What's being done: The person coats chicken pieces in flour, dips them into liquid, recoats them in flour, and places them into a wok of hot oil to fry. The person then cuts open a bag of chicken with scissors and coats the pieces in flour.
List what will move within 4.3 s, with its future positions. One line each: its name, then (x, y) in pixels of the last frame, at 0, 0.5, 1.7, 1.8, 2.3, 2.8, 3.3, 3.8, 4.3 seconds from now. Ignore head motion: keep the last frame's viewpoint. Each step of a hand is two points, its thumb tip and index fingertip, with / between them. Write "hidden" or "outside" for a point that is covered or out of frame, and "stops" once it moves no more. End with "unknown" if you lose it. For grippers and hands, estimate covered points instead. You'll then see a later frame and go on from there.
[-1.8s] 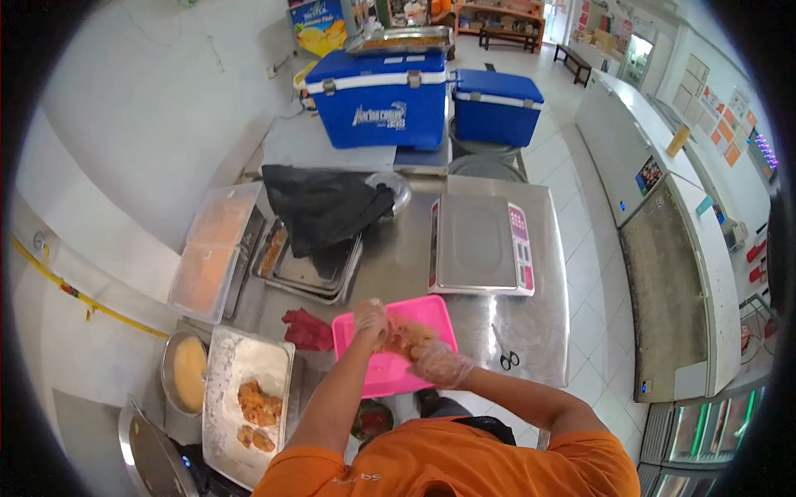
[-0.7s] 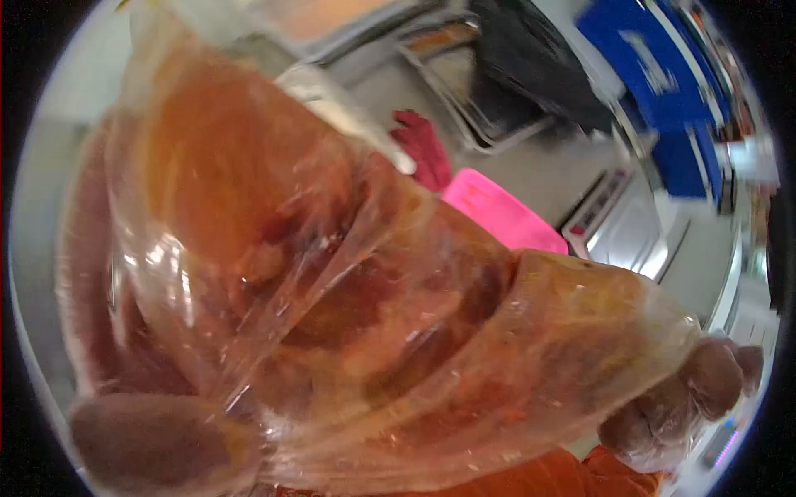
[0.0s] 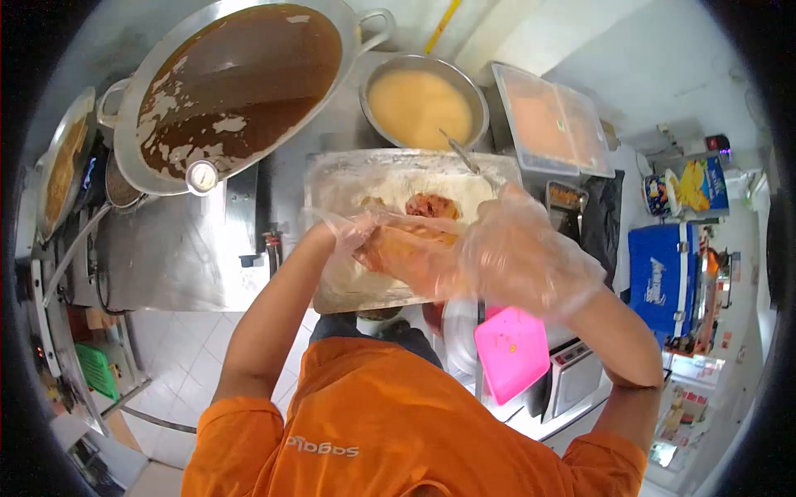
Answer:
clear plastic chicken bag: (410, 252) (414, 222) (447, 219) (434, 225) (479, 289) (394, 312) stops
pile of raw chicken pieces: (410, 252) (412, 223) (433, 235) (447, 231) stops
rectangular metal flour tray: (410, 224) (410, 224) (410, 224) (410, 224) (410, 224) (427, 236) (433, 232) (434, 232) (427, 231)
left hand: (402, 215)/(405, 228) (428, 205)/(418, 200) (411, 211)/(415, 199) (431, 230)/(435, 223) (381, 274)/(389, 260) (369, 279)/(357, 264) (368, 273)/(353, 260) (354, 265)/(342, 249) (353, 275)/(348, 243)
right hand: (476, 275)/(484, 255) (444, 218)/(451, 221) (479, 231)/(490, 209) (443, 238)/(452, 215) (495, 314)/(503, 299) (409, 331)/(419, 331) (421, 356)/(419, 348) (476, 327)/(486, 318) (482, 325)/(523, 320)

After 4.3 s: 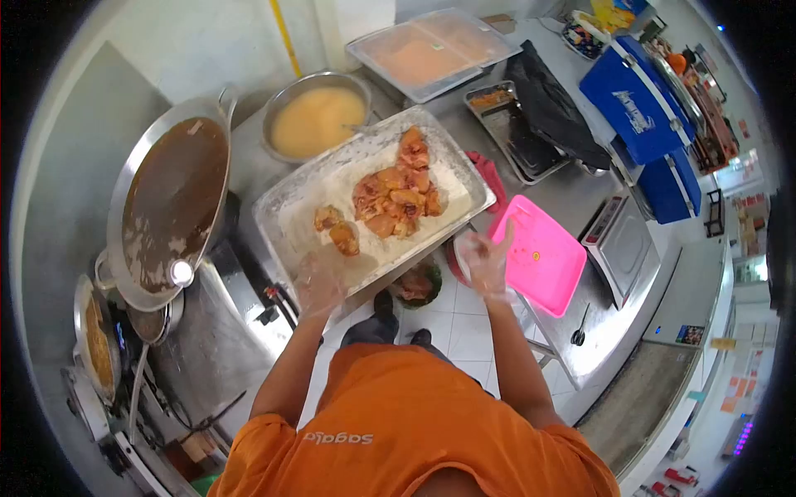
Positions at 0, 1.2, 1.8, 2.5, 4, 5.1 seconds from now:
pile of raw chicken pieces: (396, 196) (396, 196) (396, 196) (396, 196) (389, 198) (382, 185)
metal utensil with flat handle: (361, 128) (330, 141) (318, 147) stops
left hand: (338, 277)/(319, 255) (308, 273)/(303, 272) (262, 312)/(274, 307) (246, 321)/(253, 327) (336, 194)/(354, 207) (341, 162)/(351, 166)
right hand: (463, 249)/(502, 221) (337, 143)/(334, 127) (369, 157)/(366, 149) (422, 156)/(427, 144) (397, 153)/(400, 176) (395, 133)/(387, 146)

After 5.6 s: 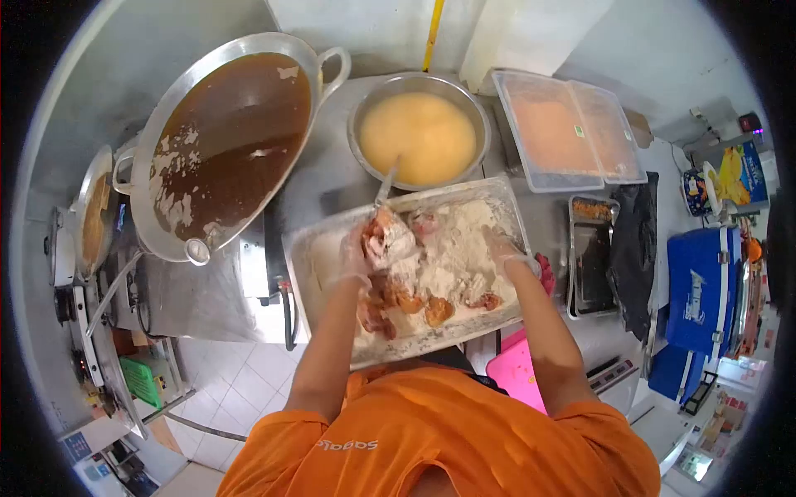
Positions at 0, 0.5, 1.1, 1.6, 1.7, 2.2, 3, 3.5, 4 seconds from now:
rectangular metal flour tray: (408, 271) (421, 261) stops
left hand: (363, 221)/(373, 223) (403, 226)/(403, 230) (413, 242)/(402, 247) (389, 229)/(384, 226) (393, 242)/(381, 240) (373, 247)/(386, 257) (399, 230)/(386, 216) (431, 251)/(421, 238) (399, 277)/(396, 268)
right hand: (481, 234)/(494, 238) (439, 211)/(442, 208) (418, 236)/(438, 225) (420, 252)/(427, 242) (421, 260)/(420, 241) (434, 278)/(441, 278) (421, 239)/(414, 233) (435, 266)/(437, 258) (447, 261)/(448, 257)

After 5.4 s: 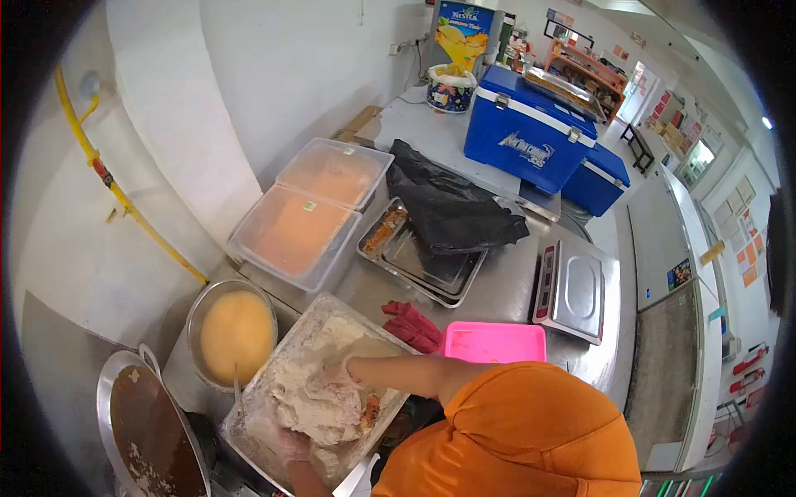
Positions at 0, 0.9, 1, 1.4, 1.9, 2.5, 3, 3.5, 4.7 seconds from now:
pile of raw chicken pieces: (317, 398) (317, 403) (316, 404) (328, 413) (323, 407) (323, 403) (322, 407) (327, 405) (312, 409)
left hand: (299, 419)/(291, 410) (313, 428)/(296, 420) (305, 433)/(282, 421) (286, 403)/(288, 397) (314, 420)/(313, 418) (299, 405)/(278, 397) (290, 420)/(274, 413) (283, 420)/(276, 412) (312, 424)/(310, 416)
right hand: (328, 392)/(318, 381) (309, 381)/(309, 365) (311, 360)/(314, 354) (302, 389)/(300, 382) (323, 407)/(322, 402) (308, 368)/(317, 370) (330, 363)/(337, 365) (343, 358)/(349, 350) (284, 395)/(298, 377)

